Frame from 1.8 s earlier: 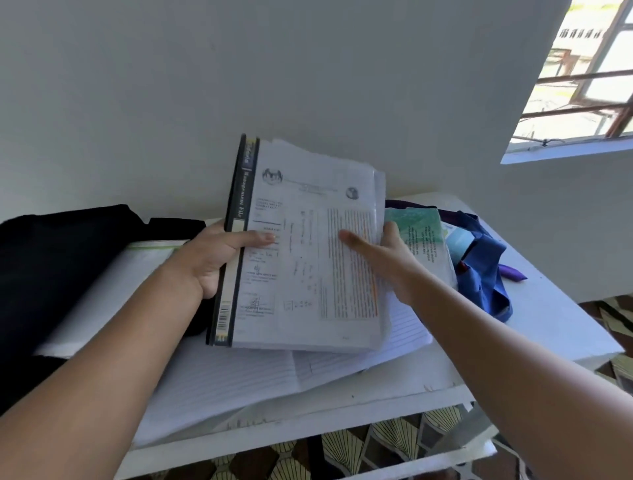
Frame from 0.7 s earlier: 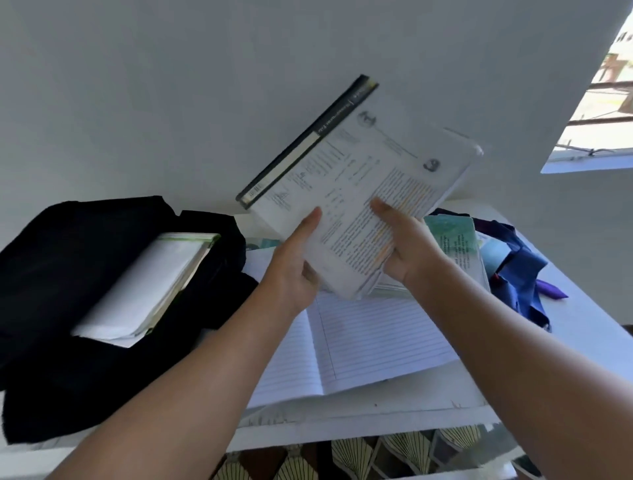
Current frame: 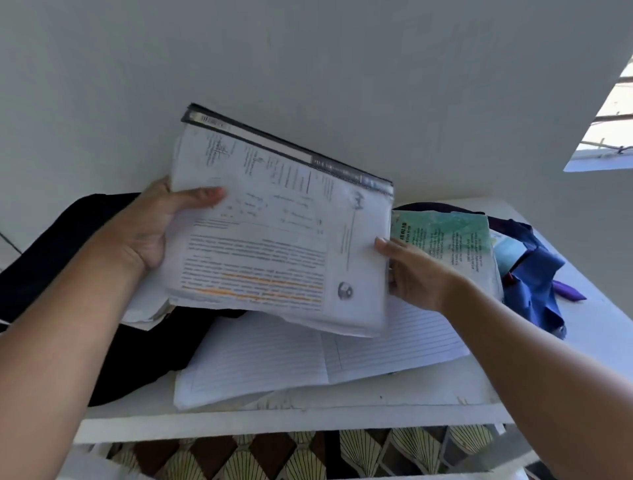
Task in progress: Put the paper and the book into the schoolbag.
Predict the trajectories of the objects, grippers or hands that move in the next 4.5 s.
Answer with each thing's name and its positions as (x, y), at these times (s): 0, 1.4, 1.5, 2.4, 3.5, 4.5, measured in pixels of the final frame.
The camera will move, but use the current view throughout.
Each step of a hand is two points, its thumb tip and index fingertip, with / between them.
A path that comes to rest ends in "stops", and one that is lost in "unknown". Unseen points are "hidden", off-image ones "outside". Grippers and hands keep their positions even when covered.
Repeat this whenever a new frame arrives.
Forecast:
clear file of papers with black spine: (280, 228) (163, 261) (149, 259) (153, 286) (159, 270) (159, 270)
black schoolbag: (84, 257) (118, 283) (108, 281) (80, 277) (112, 267) (127, 261)
teal Buku Nota notebook: (321, 351) (321, 351) (321, 351) (321, 351) (321, 321) (364, 237)
left hand: (230, 204)/(233, 187) (81, 259)/(102, 244) (75, 237)/(96, 231) (164, 229)/(177, 234) (270, 265)/(272, 262) (330, 250)/(322, 265)
right hand: (372, 243)/(360, 242) (213, 252)/(215, 252) (203, 249)/(204, 248) (181, 230)/(195, 226) (280, 402)/(264, 307) (361, 240)/(353, 226)

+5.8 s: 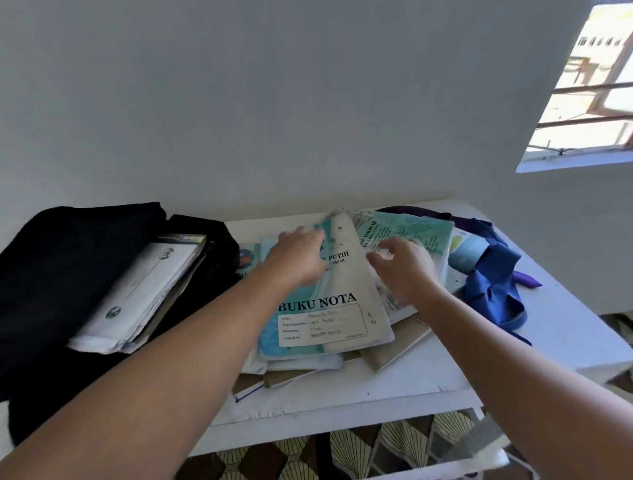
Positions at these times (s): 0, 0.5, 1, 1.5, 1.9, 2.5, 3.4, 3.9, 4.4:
black schoolbag: (99, 292) (99, 292) (99, 292) (99, 292) (99, 292) (99, 292) (99, 292) (99, 292) (76, 288)
teal Buku Nota notebook: (318, 292) (339, 292) (338, 286) (333, 277) (342, 307) (342, 307) hidden hidden hidden
teal Buku Nota notebook bundle: (401, 242) (395, 252) (396, 249) (364, 178) (293, 252) (318, 278) (317, 197) (348, 262) (298, 261)
teal Buku Nota notebook: (247, 262) (247, 262) (247, 262) (247, 262) (247, 262) (247, 262) (247, 262) (247, 262) (243, 307)
left hand: (328, 262)/(321, 241) (353, 294)/(337, 269) (359, 292)/(339, 269) (330, 276)/(334, 271) (258, 230)/(270, 251) (290, 269)/(281, 267) (292, 241)/(278, 230) (334, 279)/(302, 273) (247, 289)/(229, 290)
right hand: (367, 251)/(380, 243) (412, 254)/(444, 253) (417, 249)/(427, 248) (405, 187)/(401, 169) (331, 274)/(314, 268) (347, 279)/(362, 261) (346, 218)/(351, 216) (369, 264)/(394, 249) (255, 284)/(281, 266)

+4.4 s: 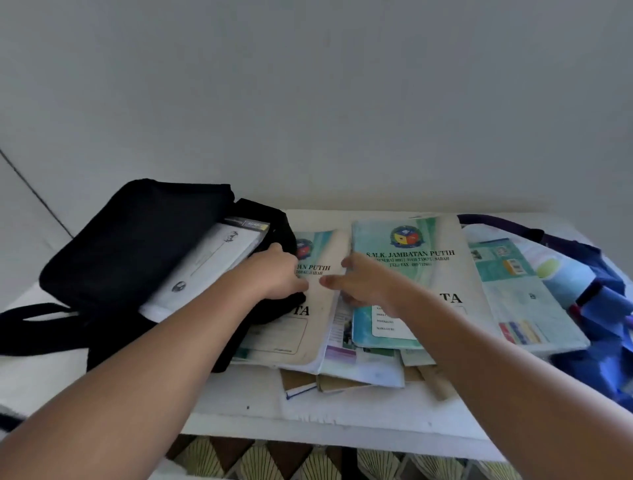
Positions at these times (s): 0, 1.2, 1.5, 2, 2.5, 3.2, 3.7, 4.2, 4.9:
black schoolbag: (158, 262) (173, 262) (173, 262) (156, 268) (151, 266) (197, 255) stops
teal Buku Nota notebook bundle: (415, 277) (415, 277) (415, 277) (415, 277) (415, 277) hidden hidden hidden (450, 228)
teal Buku Nota notebook: (302, 302) (432, 280) (429, 281) (430, 282) (430, 282) hidden hidden hidden hidden
teal Buku Nota notebook: hidden hidden hidden (270, 314) (270, 308) (435, 277) (413, 279) (419, 289) hidden
left hand: (307, 284)/(289, 281) (404, 296)/(394, 276) (380, 288)/(372, 267) (284, 285)/(263, 283) (274, 277)/(254, 275) (397, 274)/(347, 256) (399, 267)/(367, 265) (397, 266)/(361, 267) (368, 218)/(360, 202)
right hand: (317, 280)/(343, 264) (469, 257)/(472, 256) (410, 249)/(422, 219) (294, 283)/(297, 282) (287, 281)/(289, 281) (487, 279)/(498, 279) (438, 289)/(480, 275) (436, 285)/(457, 287) (433, 229)/(444, 223)

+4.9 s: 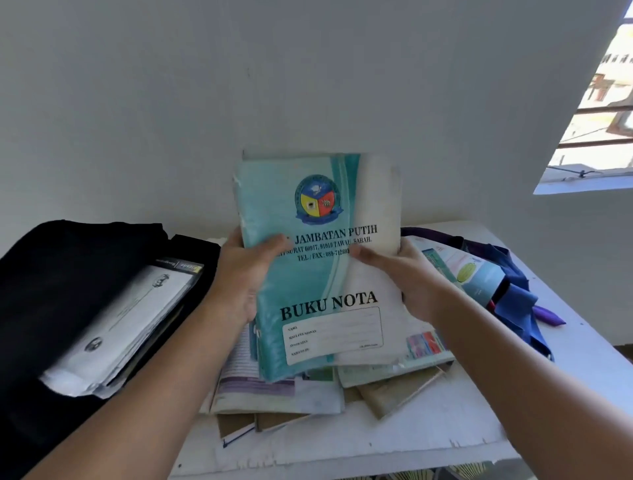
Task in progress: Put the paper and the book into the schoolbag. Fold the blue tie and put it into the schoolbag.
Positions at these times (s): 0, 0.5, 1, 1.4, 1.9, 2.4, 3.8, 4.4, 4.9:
black schoolbag: (89, 307) (89, 307) (89, 307) (89, 307) (89, 307) (89, 307) (54, 342) (52, 325) (95, 292)
teal Buku Nota notebook bundle: (321, 265) (299, 235) (334, 211) (297, 233) (263, 268) (177, 293) (53, 298) (121, 298) (186, 298)
left hand: (291, 246)/(282, 231) (291, 247)/(273, 231) (290, 239)/(286, 239) (238, 212)/(232, 197) (206, 210)/(165, 183) (85, 267)/(92, 272) (42, 258)/(45, 248) (196, 235)/(195, 234) (412, 262)/(404, 265)
right hand: (348, 253)/(368, 242) (332, 255)/(338, 248) (348, 225)/(351, 220) (376, 220)/(404, 226) (319, 264)/(313, 259) (234, 286)/(230, 283) (90, 292)/(86, 300) (214, 251)/(259, 241) (420, 262)/(438, 244)

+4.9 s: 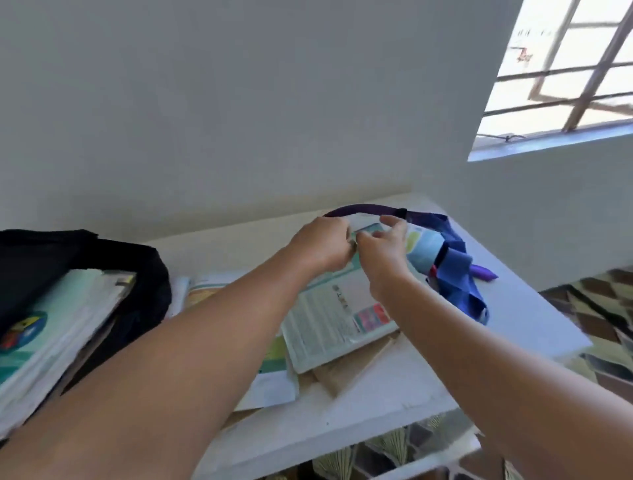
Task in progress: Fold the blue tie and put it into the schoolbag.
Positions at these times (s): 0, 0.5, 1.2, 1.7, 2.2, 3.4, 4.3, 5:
blue tie: (457, 272) (458, 320) (401, 274) (256, 293) (281, 315) (270, 282) (269, 263) (256, 245)
left hand: (353, 238)/(346, 242) (381, 289)/(360, 266) (395, 262)/(401, 231) (154, 217)/(165, 213) (262, 327)/(266, 293) (262, 282)/(259, 284) (298, 271)/(279, 258) (265, 253)/(251, 256)
right hand: (362, 237)/(377, 217) (433, 260)/(448, 259) (394, 187)/(391, 189) (282, 275)/(299, 262) (278, 315)/(277, 298) (305, 298)/(303, 281) (285, 247)/(287, 256) (319, 224)/(324, 231)

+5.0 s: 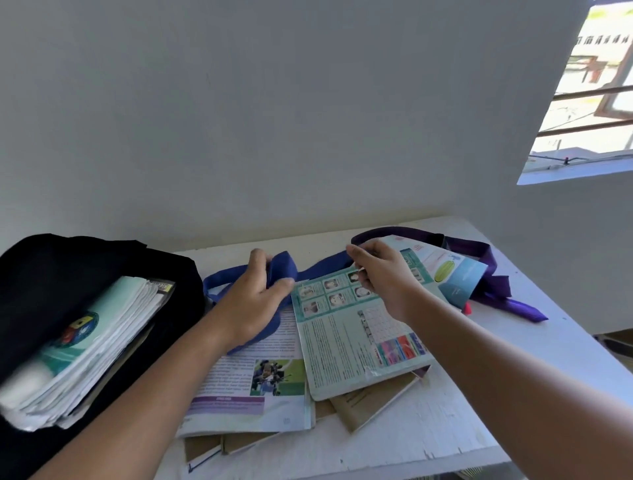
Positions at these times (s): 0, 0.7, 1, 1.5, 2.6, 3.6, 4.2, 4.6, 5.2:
blue tie: (282, 269) (319, 305) (305, 294) (309, 287) (294, 282) (275, 233) (267, 228) (233, 237) (256, 252)
left hand: (292, 276)/(278, 277) (339, 267)/(346, 270) (321, 244)/(332, 243) (327, 244)/(330, 238) (303, 241)/(295, 222) (276, 187)/(286, 186) (235, 204)/(279, 211) (173, 208)/(185, 208) (262, 221)/(273, 241)
right hand: (348, 249)/(352, 255) (332, 234)/(337, 234) (326, 235)/(321, 229) (318, 231)/(321, 227) (299, 241)/(311, 240) (271, 269)/(277, 257) (264, 225)/(281, 238) (262, 241)/(268, 246) (288, 269)/(281, 261)

